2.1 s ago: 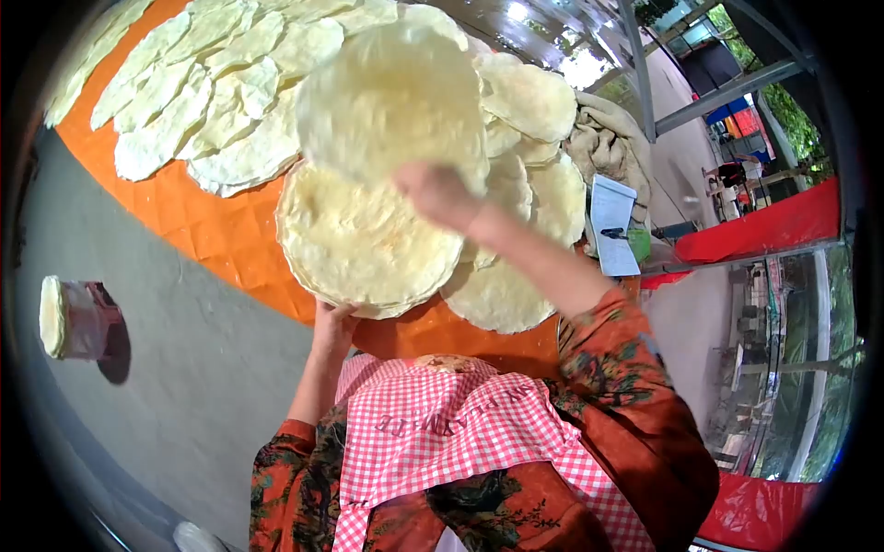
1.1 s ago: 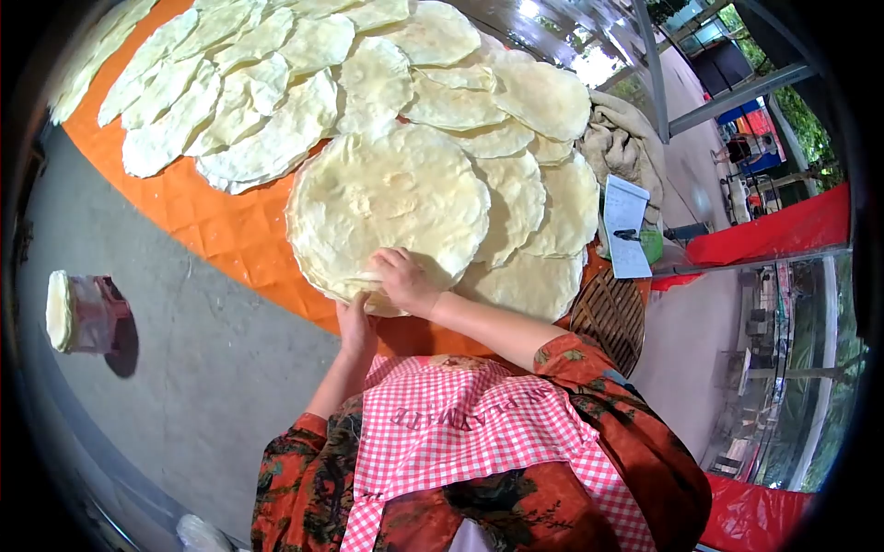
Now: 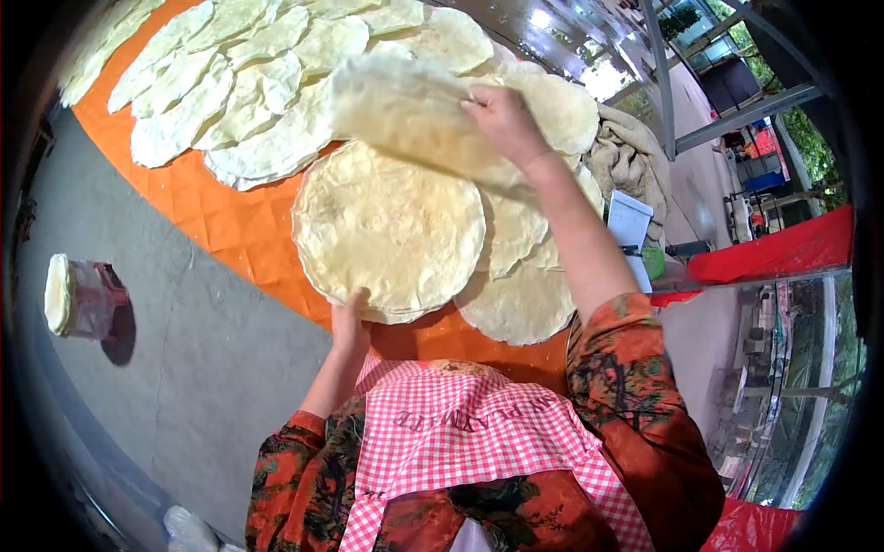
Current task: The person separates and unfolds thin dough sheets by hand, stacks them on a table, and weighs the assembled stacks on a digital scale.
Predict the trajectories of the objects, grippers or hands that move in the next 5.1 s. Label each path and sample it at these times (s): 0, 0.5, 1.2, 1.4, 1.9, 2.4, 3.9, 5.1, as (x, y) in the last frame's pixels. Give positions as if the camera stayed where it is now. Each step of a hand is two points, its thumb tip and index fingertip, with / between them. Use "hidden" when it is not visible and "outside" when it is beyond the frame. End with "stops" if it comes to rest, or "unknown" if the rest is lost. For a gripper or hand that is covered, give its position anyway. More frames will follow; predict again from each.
bunch of thin round dough sheets: (418, 121) (394, 207) (395, 208) (395, 208) (400, 169) (387, 151) (385, 213) (396, 211)
left hand: (358, 288)/(350, 277) (361, 305)/(355, 280) (373, 291)/(361, 275) (375, 286)/(359, 273) (376, 297)/(353, 279) (325, 289)/(340, 278) (350, 284)/(340, 270) (375, 300)/(363, 278)
right hand: (467, 103)/(465, 112) (406, 279)/(399, 272) (411, 289)/(401, 273) (403, 295)/(401, 273) (435, 153)/(434, 154) (394, 232)/(391, 236) (373, 284)/(373, 267) (402, 288)/(396, 276)

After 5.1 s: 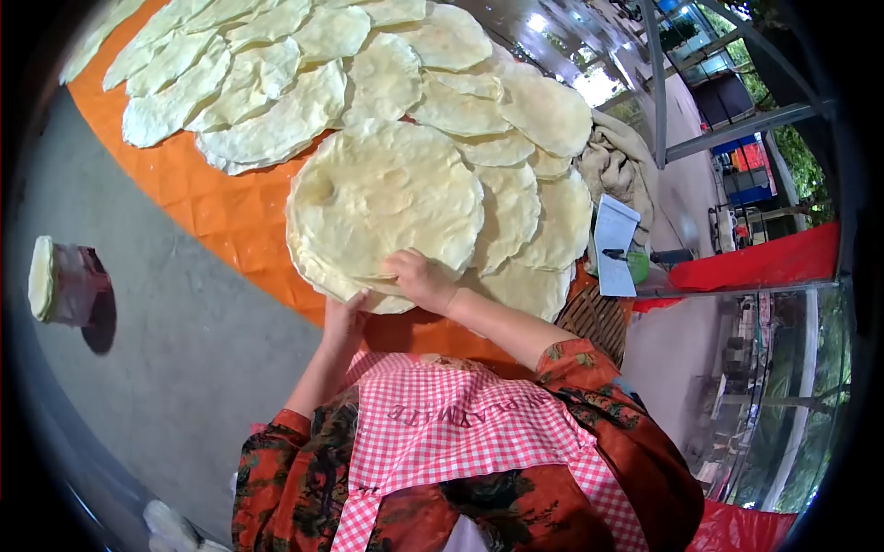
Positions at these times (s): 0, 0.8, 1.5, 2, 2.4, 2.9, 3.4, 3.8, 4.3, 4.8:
bunch of thin round dough sheets: (389, 201) (388, 194) (390, 201) (390, 200) (376, 143) (379, 203) (379, 204) (379, 210) (422, 102) (382, 203)
left hand: (364, 292)/(353, 269) (333, 300)/(308, 290) (375, 290)/(368, 270) (372, 286)/(373, 279) (315, 294)/(297, 287) (315, 278)/(304, 279) (334, 288)/(333, 275) (342, 288)/(332, 271) (343, 285)/(331, 273) (337, 289)/(340, 281)
right hand: (392, 280)/(387, 268) (395, 269)/(397, 262) (392, 287)/(385, 267) (394, 290)/(379, 267) (430, 183)/(424, 182) (377, 274)/(375, 271) (384, 281)/(372, 269) (367, 302)/(367, 268) (478, 87)/(464, 82) (372, 275)/(370, 272)

